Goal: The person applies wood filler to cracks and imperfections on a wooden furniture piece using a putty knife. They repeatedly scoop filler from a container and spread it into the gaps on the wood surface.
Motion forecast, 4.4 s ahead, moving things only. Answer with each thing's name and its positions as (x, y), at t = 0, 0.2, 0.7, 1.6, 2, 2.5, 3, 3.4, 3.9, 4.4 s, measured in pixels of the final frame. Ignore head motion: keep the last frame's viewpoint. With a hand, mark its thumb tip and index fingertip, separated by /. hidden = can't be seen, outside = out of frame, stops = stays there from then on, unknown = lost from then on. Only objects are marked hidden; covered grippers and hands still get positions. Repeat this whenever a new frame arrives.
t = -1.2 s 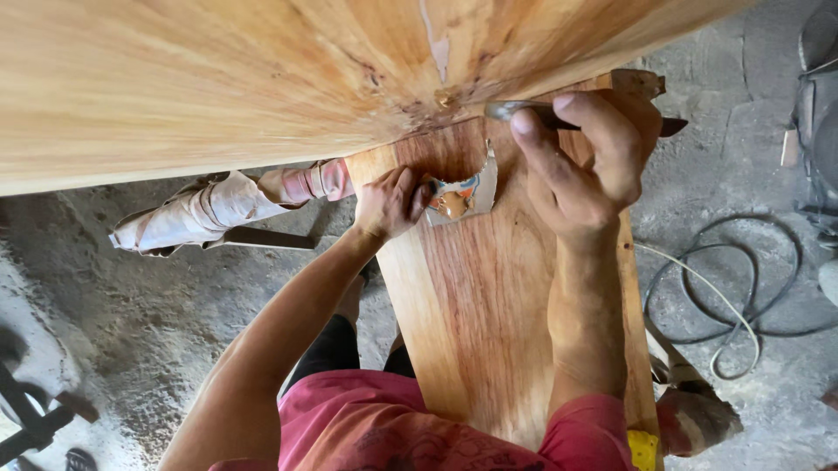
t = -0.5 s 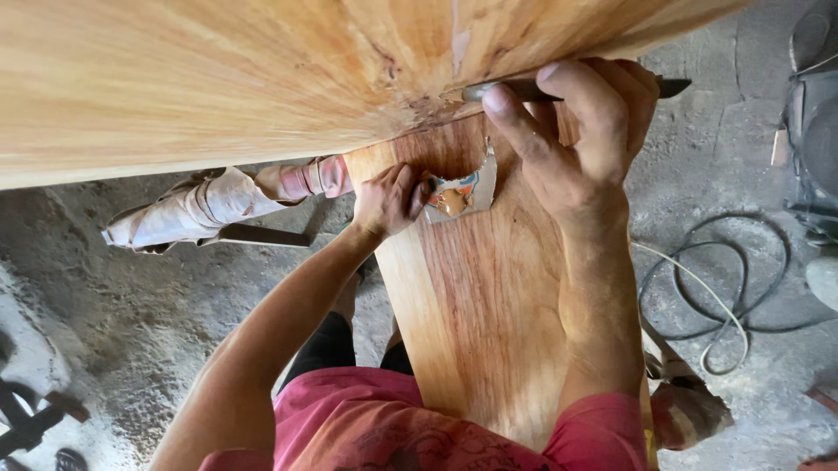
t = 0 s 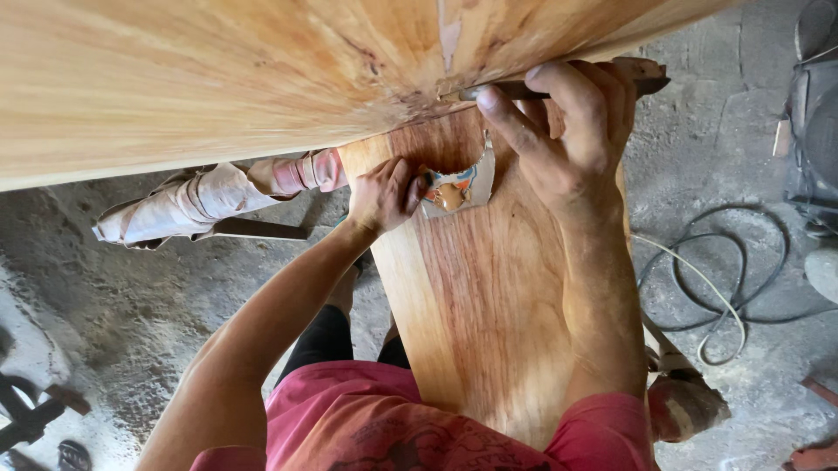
dark metal putty knife: (557, 89) (568, 92) (577, 82) (568, 85) (562, 89) (580, 101) (550, 104) (562, 94) (556, 102) (556, 220)
right hand: (501, 106)/(482, 99) (503, 110)/(483, 102) (516, 95)/(497, 78) (517, 90)/(508, 87) (496, 97)/(495, 90) (522, 105)/(517, 95) (493, 108)/(489, 95) (508, 99)/(512, 95) (504, 105)/(496, 103) (561, 222)/(580, 200)

